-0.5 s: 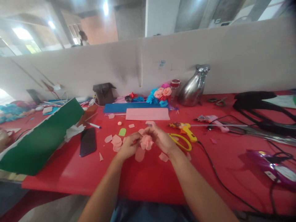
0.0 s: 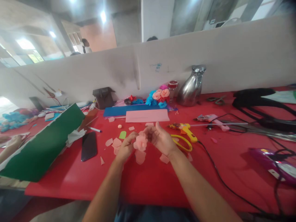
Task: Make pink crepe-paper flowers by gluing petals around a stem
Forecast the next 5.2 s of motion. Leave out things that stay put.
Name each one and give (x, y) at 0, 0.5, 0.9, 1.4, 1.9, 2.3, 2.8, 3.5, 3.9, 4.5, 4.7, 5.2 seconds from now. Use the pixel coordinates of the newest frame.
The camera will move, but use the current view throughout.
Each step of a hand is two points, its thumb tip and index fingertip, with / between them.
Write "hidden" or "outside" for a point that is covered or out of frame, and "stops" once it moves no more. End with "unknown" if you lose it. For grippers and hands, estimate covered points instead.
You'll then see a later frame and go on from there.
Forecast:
pink crepe-paper flower: (141, 142) (130, 137) (134, 139) (139, 144) (139, 144) (137, 142) (136, 128) (142, 126) stops
left hand: (140, 142)/(141, 144) (136, 136)/(136, 140) (137, 137)/(140, 139) (140, 143)/(140, 144) (140, 145)/(139, 142) (139, 143)/(138, 139) (139, 131)/(137, 131) (143, 130)/(142, 132) (142, 131)/(141, 133) (143, 131)/(142, 131) (140, 129)/(139, 129) (141, 132)/(138, 132)
right hand: (158, 121)/(145, 133) (150, 127)/(138, 136) (146, 129)/(140, 137) (144, 135)/(143, 140) (143, 136)/(142, 138) (143, 135)/(142, 138) (142, 133)/(142, 131) (142, 134)/(142, 134) (141, 136)/(141, 136) (142, 134)/(142, 135) (159, 125)/(157, 124) (186, 132)/(186, 133)

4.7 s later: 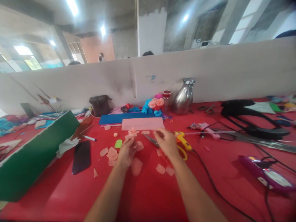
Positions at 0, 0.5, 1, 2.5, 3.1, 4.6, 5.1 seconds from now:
yellow hot glue gun: (181, 137) (180, 136) (181, 131) (149, 142) (148, 143) (151, 141) (152, 140)
right hand: (154, 132)/(152, 131) (179, 139)/(180, 141) (180, 139)/(181, 137) (149, 144)/(150, 142) (150, 144)/(150, 143) stops

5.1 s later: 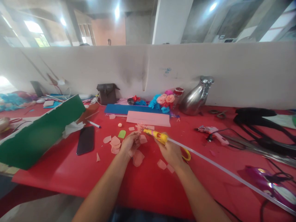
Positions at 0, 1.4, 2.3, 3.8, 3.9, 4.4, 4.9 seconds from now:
pink crepe-paper flower: (139, 129) (142, 129) (145, 128) stops
yellow hot glue gun: (160, 137) (185, 133) (185, 137) stops
left hand: (141, 134)/(138, 134) (143, 134)/(140, 135) (146, 136)/(144, 136) (147, 136)/(147, 136) (147, 136)/(146, 135) stops
right hand: (156, 138)/(158, 139) (184, 136)/(189, 136) (147, 131)/(146, 131) (148, 131)/(148, 131) stops

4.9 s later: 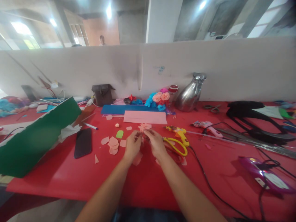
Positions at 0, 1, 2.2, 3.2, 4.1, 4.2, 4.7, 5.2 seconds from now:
pink crepe-paper flower: (143, 128) (142, 128) (140, 128) (142, 127) (140, 134) (140, 134) (138, 132) (141, 131)

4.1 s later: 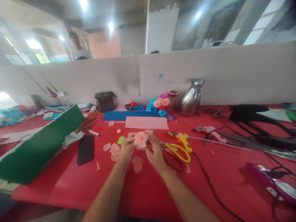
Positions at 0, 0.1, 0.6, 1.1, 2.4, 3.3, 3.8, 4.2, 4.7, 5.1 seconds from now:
pink crepe-paper flower: (141, 140) (141, 140) (139, 138) (141, 137) (141, 134) (141, 134) (141, 135) (140, 133) (142, 133) (143, 135)
right hand: (144, 141)/(141, 139) (144, 141)/(141, 139) (147, 139)/(145, 140) (147, 139)/(148, 142) (147, 139)/(145, 144) (149, 136)/(146, 136) (149, 136)/(149, 144) (150, 137)/(151, 137) (147, 139)/(146, 137) (149, 139)/(147, 138)

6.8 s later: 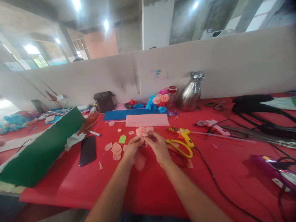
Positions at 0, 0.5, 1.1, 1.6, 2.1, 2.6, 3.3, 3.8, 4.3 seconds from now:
pink crepe-paper flower: (142, 132) (142, 132) (142, 133) (138, 134) (140, 133) (141, 133) (137, 133) (139, 134) (146, 137)
left hand: (145, 139)/(145, 140) (145, 139)/(145, 141) (143, 138)/(144, 138) (139, 137)/(141, 134) (138, 138)/(141, 137) (139, 139)/(140, 140) (141, 138)/(141, 140) (143, 138)/(145, 139) (140, 143)/(144, 142)
right hand: (144, 137)/(145, 135) (145, 135)/(144, 136) (146, 136)/(145, 135) (145, 135)/(144, 136) (142, 138)/(143, 138) (142, 138)/(142, 141) (142, 140)/(140, 144) (142, 139)/(143, 140) (154, 132)/(153, 134)

